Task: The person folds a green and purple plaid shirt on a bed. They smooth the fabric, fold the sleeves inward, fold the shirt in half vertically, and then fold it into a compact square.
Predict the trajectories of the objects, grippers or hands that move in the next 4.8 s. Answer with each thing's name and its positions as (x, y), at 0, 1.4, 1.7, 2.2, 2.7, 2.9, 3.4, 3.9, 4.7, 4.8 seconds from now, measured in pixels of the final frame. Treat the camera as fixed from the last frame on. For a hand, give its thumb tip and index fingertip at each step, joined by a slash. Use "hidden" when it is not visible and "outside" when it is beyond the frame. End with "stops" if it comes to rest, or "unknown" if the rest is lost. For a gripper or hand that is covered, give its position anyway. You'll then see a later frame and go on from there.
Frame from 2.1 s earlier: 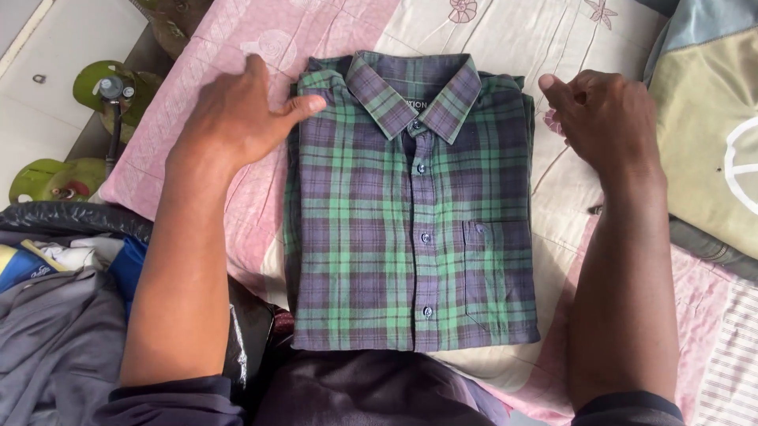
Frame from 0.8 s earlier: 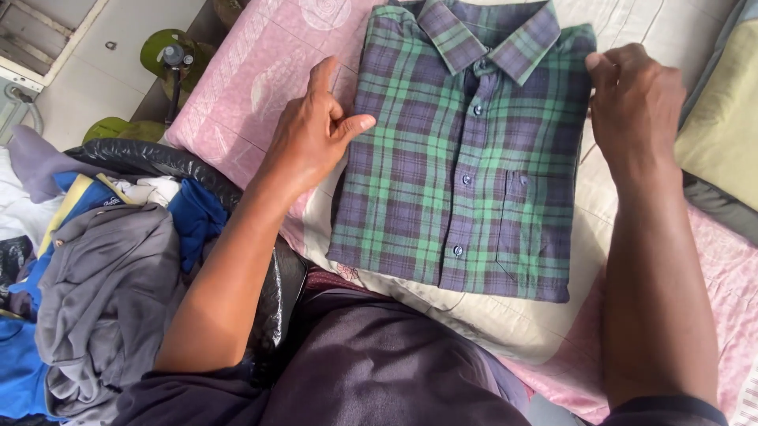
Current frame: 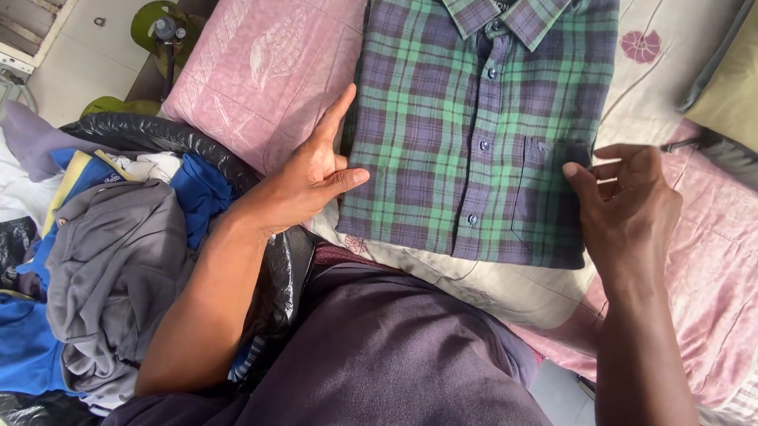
left hand: (366, 176)/(350, 88) outside outside outside outside (429, 3)/outside outside outside outside outside
right hand: (574, 162)/(598, 165) outside (595, 0)/outside outside (532, 6)/outside (521, 7)/outside outside outside outside outside

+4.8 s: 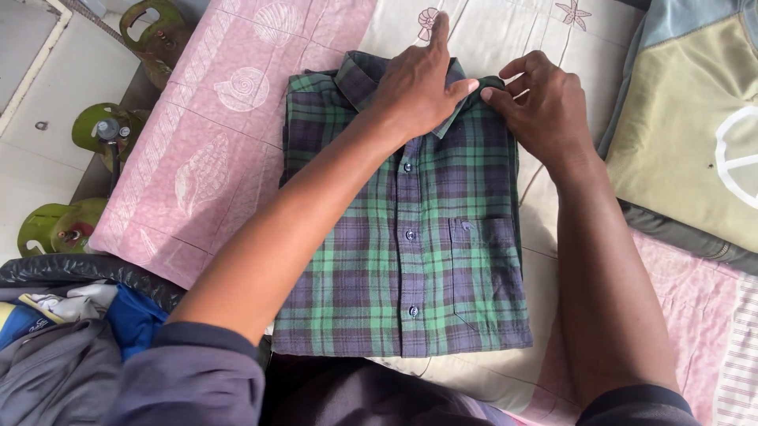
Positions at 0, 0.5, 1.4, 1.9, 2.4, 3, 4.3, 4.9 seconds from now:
left hand: (474, 81)/(445, 4) (460, 60)/outside (460, 41)/(441, 46) (401, 293)/(408, 193) (389, 371)/(415, 269) (385, 378)/(409, 288) (297, 220)/(278, 233) (287, 214)/(223, 152)
right hand: (483, 92)/(506, 79) (499, 85)/(485, 79) (483, 89)/(496, 51) (458, 208)/(481, 148) (420, 375)/(409, 259) (466, 353)/(427, 306) (296, 143)/(271, 148) (274, 154)/(259, 149)

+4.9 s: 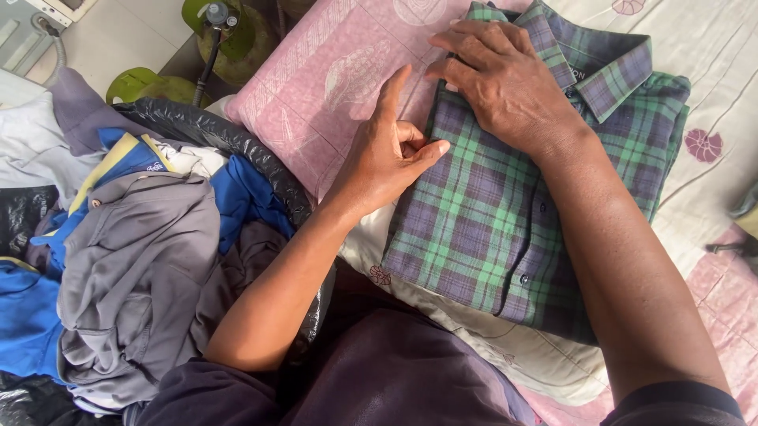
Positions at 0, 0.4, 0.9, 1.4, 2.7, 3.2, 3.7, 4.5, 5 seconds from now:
left hand: (441, 148)/(406, 65) (453, 193)/(390, 83) (439, 208)/(394, 104) (558, 240)/(594, 141) (536, 153)/(529, 67) (501, 56)/outside (490, 27)/outside (546, 125)/(549, 110) (540, 121)/(547, 122)
right hand: (447, 84)/(433, 74) (437, 79)/(442, 78) (524, 78)/(534, 29) (654, 142)/(670, 151) (649, 206)/(654, 211) (676, 126)/(694, 130) (689, 81)/(693, 98) (605, 104)/(590, 93) (597, 97)/(590, 103)

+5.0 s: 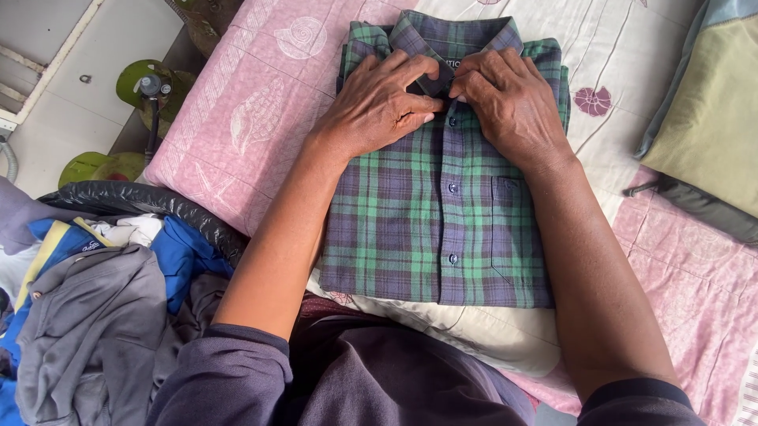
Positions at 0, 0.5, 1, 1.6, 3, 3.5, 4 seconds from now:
green and purple plaid shirt: (445, 163) (445, 163) (445, 163) (445, 163) (445, 163) (454, 165) (639, 151)
left hand: (429, 115)/(435, 114) (427, 92)/(429, 75) (393, 66)/(376, 35) (444, 210)/(433, 112) (376, 93)/(298, 16) (390, 122)/(329, 30) (584, 93)/(580, 6)
right hand: (462, 83)/(459, 90) (454, 108)/(451, 94) (496, 76)/(524, 29) (460, 194)/(494, 107) (543, 124)/(580, 140) (514, 150)/(533, 105) outside

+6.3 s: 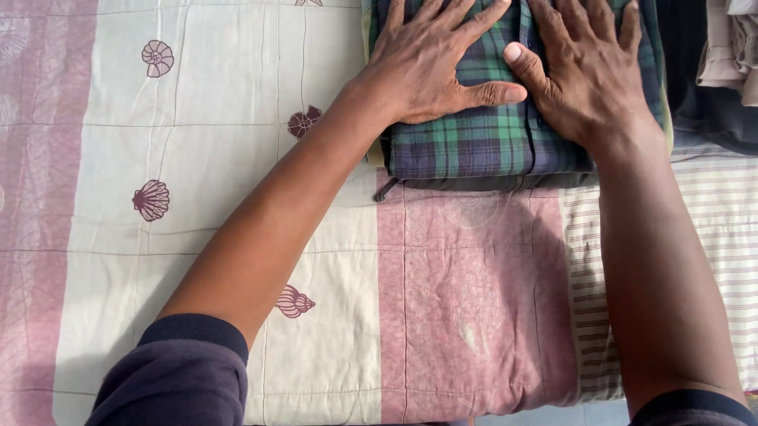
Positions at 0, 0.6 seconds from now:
left hand: (520, 97)/outside (483, 219)/(526, 116)
right hand: (506, 50)/outside (553, 121)/(589, 58)

